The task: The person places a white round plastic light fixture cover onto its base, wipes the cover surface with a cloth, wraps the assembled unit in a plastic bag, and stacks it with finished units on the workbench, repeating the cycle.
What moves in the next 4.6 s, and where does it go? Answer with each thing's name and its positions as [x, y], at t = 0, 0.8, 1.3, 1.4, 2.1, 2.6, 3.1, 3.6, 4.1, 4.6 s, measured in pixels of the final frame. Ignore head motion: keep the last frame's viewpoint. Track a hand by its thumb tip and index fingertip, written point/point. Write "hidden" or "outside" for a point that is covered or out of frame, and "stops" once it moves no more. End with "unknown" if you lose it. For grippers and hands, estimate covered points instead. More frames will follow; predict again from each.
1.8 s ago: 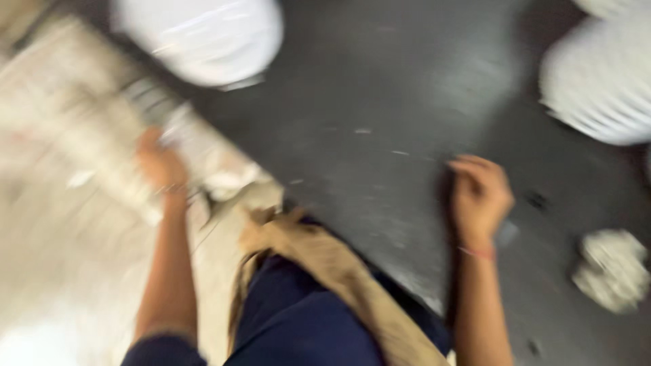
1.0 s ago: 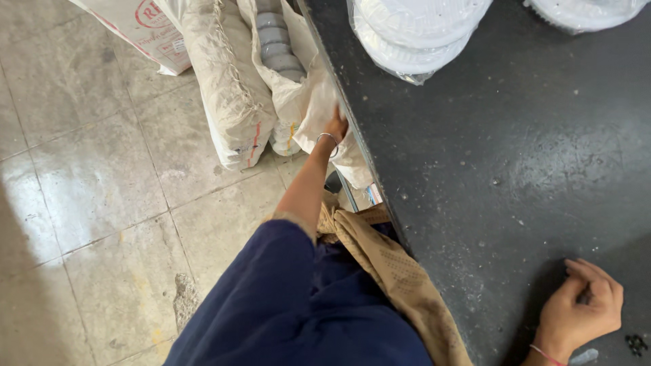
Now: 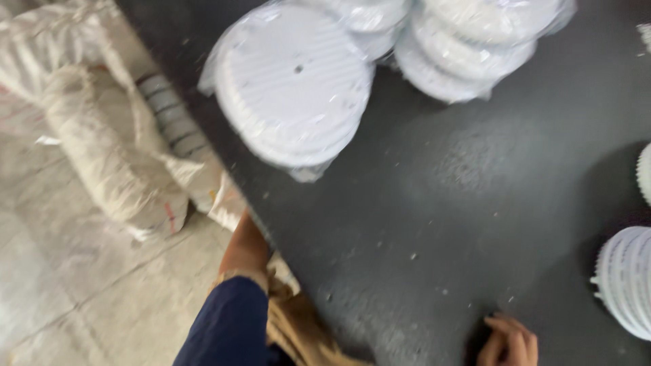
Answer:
white round ribbed light fixture base: [295, 77] [295, 77] [286, 57] [292, 61] [362, 69] [439, 223] [471, 256] [501, 285] [521, 295] [454, 307]
clear plastic bag: [290, 77] [290, 77] [285, 57] [290, 61] [360, 68] [438, 222] [474, 255] [507, 284] [525, 293] [453, 309]
left hand: [287, 169]/[280, 172] [241, 197]/[235, 206] [242, 61]/[221, 50] [275, 77]/[235, 61] [372, 114]/[320, 80] [509, 269]/[517, 208] [570, 330]/[570, 291] outside/[607, 365] outside outside
right hand: [508, 323]/[494, 323] [499, 321]/[489, 320] [502, 338]/[493, 328] [503, 338]/[493, 329] [499, 337]/[490, 327] outside outside/[556, 349] outside outside outside

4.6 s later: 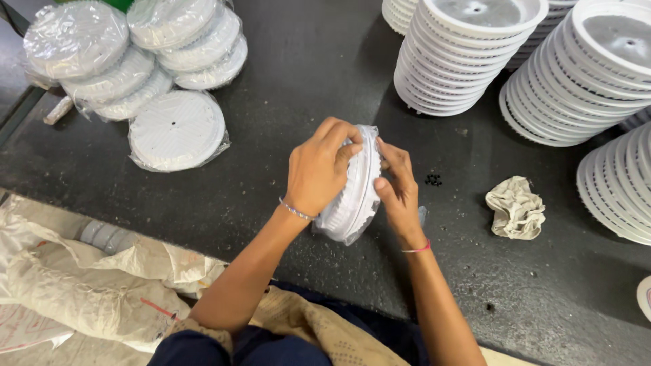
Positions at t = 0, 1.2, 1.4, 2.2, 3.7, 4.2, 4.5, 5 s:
white round ribbed light fixture base: [352, 184] [354, 183] [351, 182] [326, 169] [333, 178] [326, 145] [314, 147] [338, 172]
clear plastic bag: [352, 186] [354, 183] [352, 182] [329, 169] [365, 177] [309, 175] [279, 174] [234, 172]
left hand: [356, 145]/[355, 141] [365, 169]/[364, 164] [350, 166]/[349, 161] [318, 144]/[314, 139] [306, 134]/[295, 122] unknown
right hand: [375, 179]/[379, 142] [383, 172]/[382, 171] [386, 169]/[384, 171] [362, 177]/[366, 162] [399, 166]/[427, 149] [355, 169]/[359, 168] [348, 165]/[350, 161] [392, 159]/[392, 172]

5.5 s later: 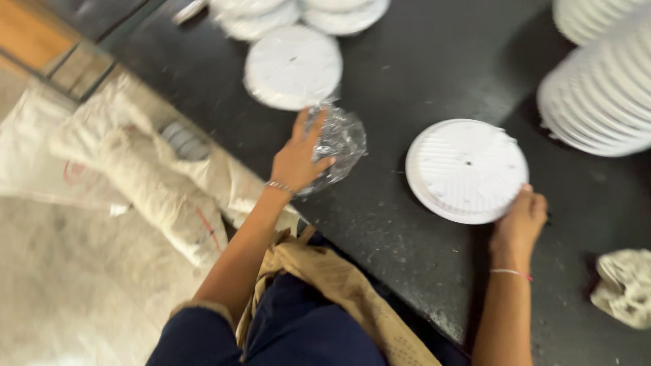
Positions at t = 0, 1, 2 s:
white round ribbed light fixture base: [467, 170] [491, 166] [493, 169]
left hand: [331, 161]/[322, 108] [259, 136]/[253, 131] [248, 144]/[244, 141]
right hand: [527, 187]/[517, 199] [546, 188]/[536, 194] [546, 192]/[538, 193]

